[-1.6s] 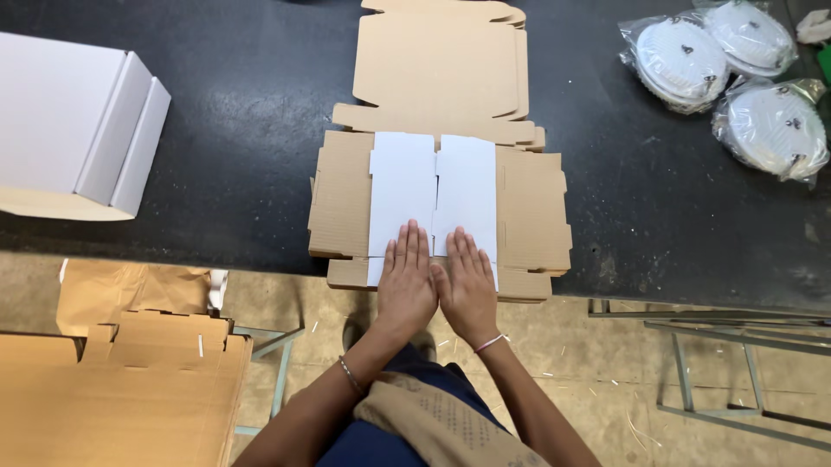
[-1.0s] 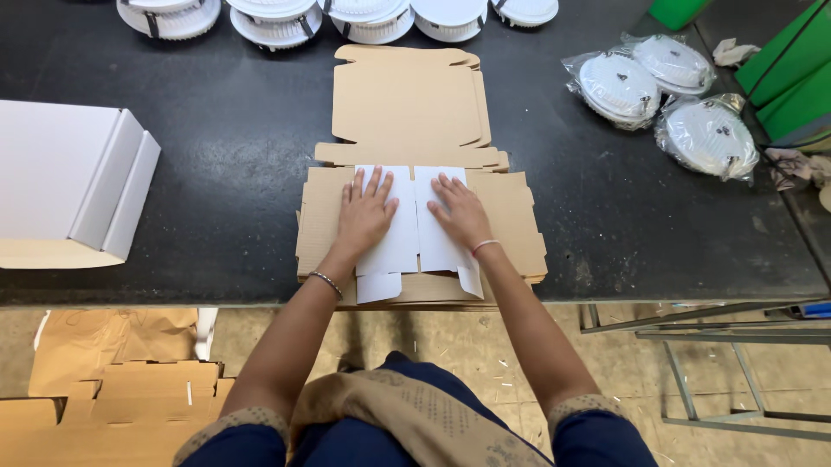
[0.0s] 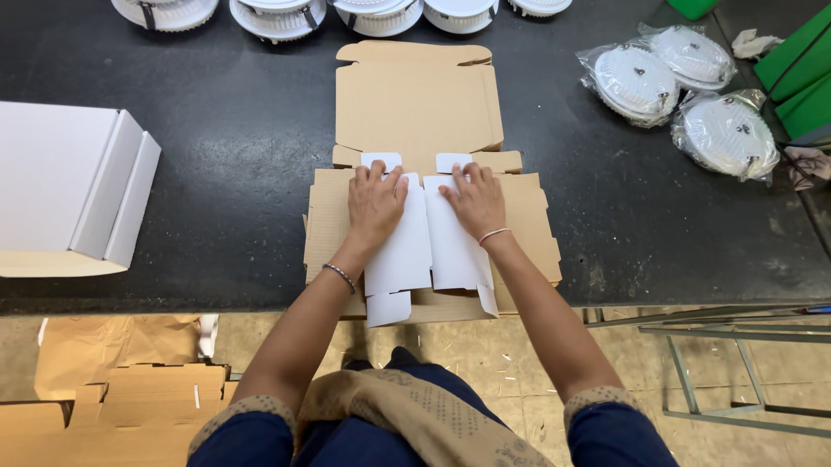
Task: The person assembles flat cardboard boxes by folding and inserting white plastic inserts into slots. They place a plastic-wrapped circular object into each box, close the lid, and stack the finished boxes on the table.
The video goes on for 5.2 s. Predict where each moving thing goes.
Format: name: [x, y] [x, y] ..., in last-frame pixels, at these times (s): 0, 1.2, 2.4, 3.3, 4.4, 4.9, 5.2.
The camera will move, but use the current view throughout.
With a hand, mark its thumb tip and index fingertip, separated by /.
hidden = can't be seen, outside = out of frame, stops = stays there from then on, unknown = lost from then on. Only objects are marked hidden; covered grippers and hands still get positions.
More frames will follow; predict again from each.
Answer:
white and brown folding cardboard box: [421, 201] [421, 203] [422, 176] [405, 195] [413, 182] [420, 174] [413, 171]
left hand: [406, 180]/[400, 168] [380, 348]/[357, 308] [219, 238]/[232, 203] [296, 165]/[344, 171] [298, 158]/[352, 171] [290, 155]/[345, 167] [292, 159]/[347, 174]
right hand: [442, 187]/[453, 167] [547, 302]/[524, 289] [456, 262]/[447, 253] [452, 323]/[449, 317] [472, 306]/[445, 298] [455, 211]/[448, 198] [426, 190]/[413, 167]

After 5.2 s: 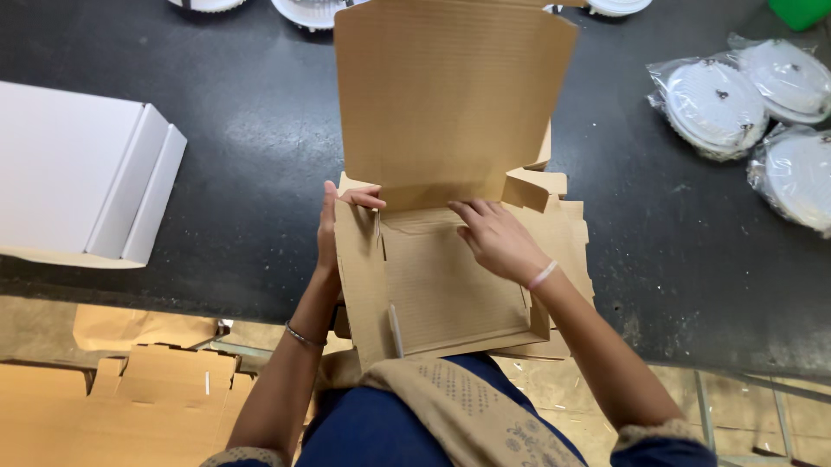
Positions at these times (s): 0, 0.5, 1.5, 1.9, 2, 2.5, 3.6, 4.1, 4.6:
white and brown folding cardboard box: [448, 221] [451, 219] [455, 206] [475, 200] [473, 207] [481, 200] [447, 175] [438, 170] [430, 157]
left hand: [325, 185]/[378, 203] [351, 205]/[362, 194] [402, 210]/[380, 183] [451, 306]/[442, 270] [462, 278]/[455, 243] [442, 260]/[437, 248] [410, 216]/[411, 219] [422, 219]/[416, 218] [449, 255]/[424, 229]
right hand: [458, 233]/[448, 205] [494, 324]/[485, 324] [424, 310]/[450, 268] [487, 285]/[483, 270] [481, 282]/[484, 270] [464, 281]/[471, 275] [532, 256]/[538, 222] [511, 245]/[507, 235] [513, 217]/[487, 199]

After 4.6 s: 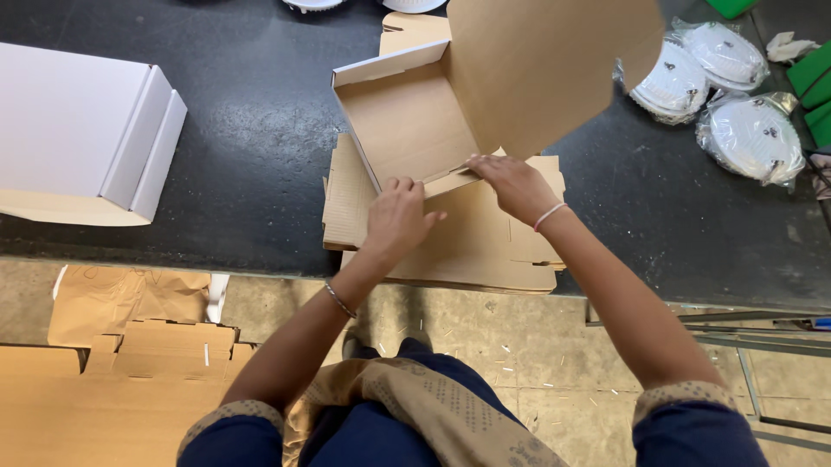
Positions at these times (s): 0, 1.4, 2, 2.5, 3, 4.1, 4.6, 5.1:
white and brown folding cardboard box: [422, 117] [417, 122] [428, 132] [444, 153] [460, 145] [465, 137] [461, 146] [458, 171]
plastic-wrapped round white light: [669, 78] [669, 78] [669, 78] [658, 76] [666, 106] [451, 168] [451, 168] hidden
left hand: [441, 214]/[417, 192] [441, 185]/[425, 181] [476, 230]/[468, 173] [490, 237]/[499, 196] [494, 207]/[486, 175] [392, 40]/outside [418, 51]/[405, 35] [386, 148]/[399, 145]
right hand: [499, 178]/[474, 163] [450, 186]/[452, 166] [485, 163]/[490, 134] [653, 125]/[670, 93] [679, 94]/[699, 97] [563, 58]/[599, 44] [551, 84]/[553, 75] [536, 174]/[520, 158]

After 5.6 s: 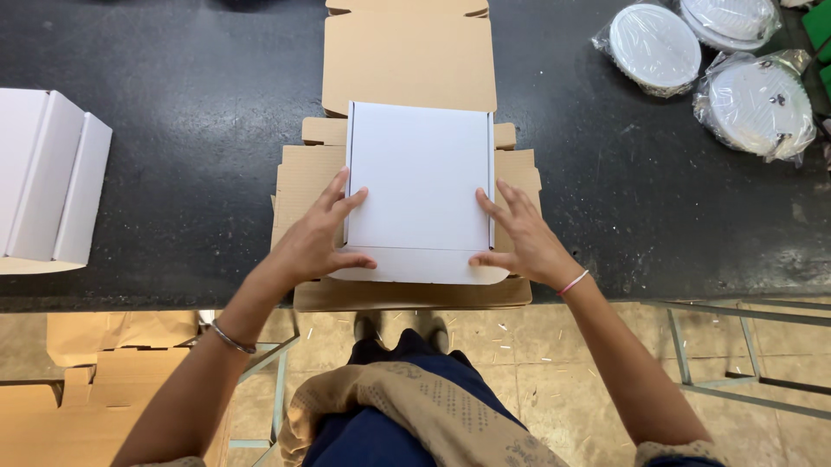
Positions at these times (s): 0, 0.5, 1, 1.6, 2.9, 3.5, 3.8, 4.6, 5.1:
white and brown folding cardboard box: [419, 188] [421, 178] [424, 99] [430, 84] [421, 93] [419, 92] [420, 87] [429, 166] [347, 182]
left hand: [375, 268]/[363, 190] [369, 234]/[357, 174] [361, 45]/[333, 28] outside [336, 65]/[339, 53] [332, 23]/[342, 40] [323, 19]/[347, 45] [325, 195]/[336, 181] [329, 277]/[292, 269]
right hand: [469, 268]/[475, 194] [485, 239]/[498, 176] [532, 79]/[542, 50] [550, 25]/[549, 3] [521, 101]/[526, 63] [503, 242]/[513, 228] [360, 122]/[357, 70] [546, 167]/[496, 181] [412, 194]/[407, 181]

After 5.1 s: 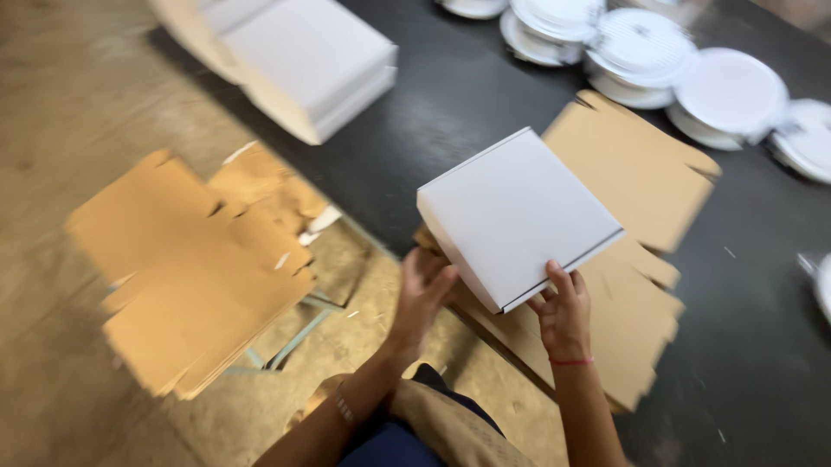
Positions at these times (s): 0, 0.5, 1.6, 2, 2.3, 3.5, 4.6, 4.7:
white and brown folding cardboard box: [517, 218] [327, 39] [338, 48] [340, 55] stops
flat die-cut cardboard box blank: [597, 272] [597, 272] [597, 272] [597, 272] [597, 272] [582, 243] [568, 236] [571, 232]
left hand: [450, 272]/[420, 248] [294, 89]/[264, 81] [325, 93]/[282, 66] [513, 232]/[511, 187] [483, 274]/[493, 247] [443, 226]/[446, 206] [493, 303]/[514, 261] [502, 314]/[515, 269]
right hand: [553, 264]/[550, 254] [507, 231]/[503, 213] [605, 303]/[616, 297] [545, 297]/[583, 273] [462, 347]/[489, 301] [673, 389]/[676, 372] [548, 339]/[580, 306] [530, 330]/[563, 297]

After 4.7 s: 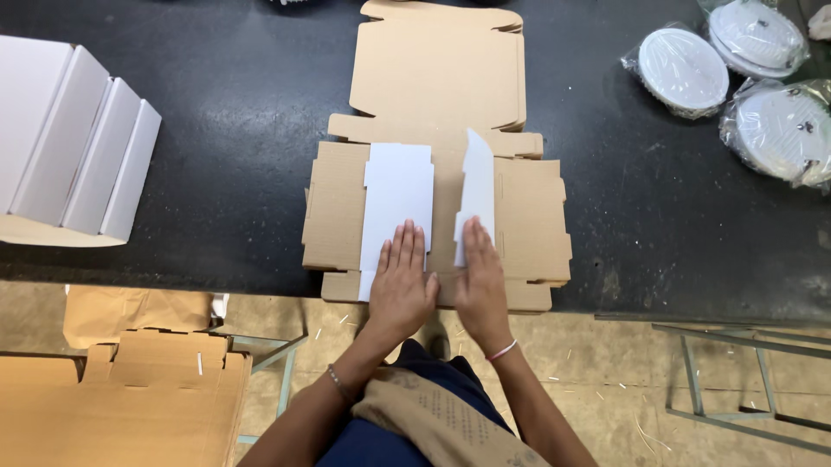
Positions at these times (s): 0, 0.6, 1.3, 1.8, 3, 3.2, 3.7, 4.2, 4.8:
flat die-cut cardboard box blank: [436, 175] [437, 178] [435, 178] [430, 176] [428, 192] stops
left hand: [432, 269]/[417, 223] [392, 175]/[375, 169] [400, 160]/[395, 136] [369, 109]/[381, 134] [247, 244]/[265, 241] [362, 336]/[347, 300] [406, 311]/[400, 282] [403, 261]/[388, 257] [386, 282]/[357, 270]
right hand: [462, 266]/[470, 222] [507, 170]/[492, 174] [472, 169]/[485, 146] [491, 126]/[482, 148] [611, 249]/[568, 248] [537, 304]/[520, 298] [428, 342]/[440, 301] [453, 307]/[470, 282] [473, 283]/[513, 251]

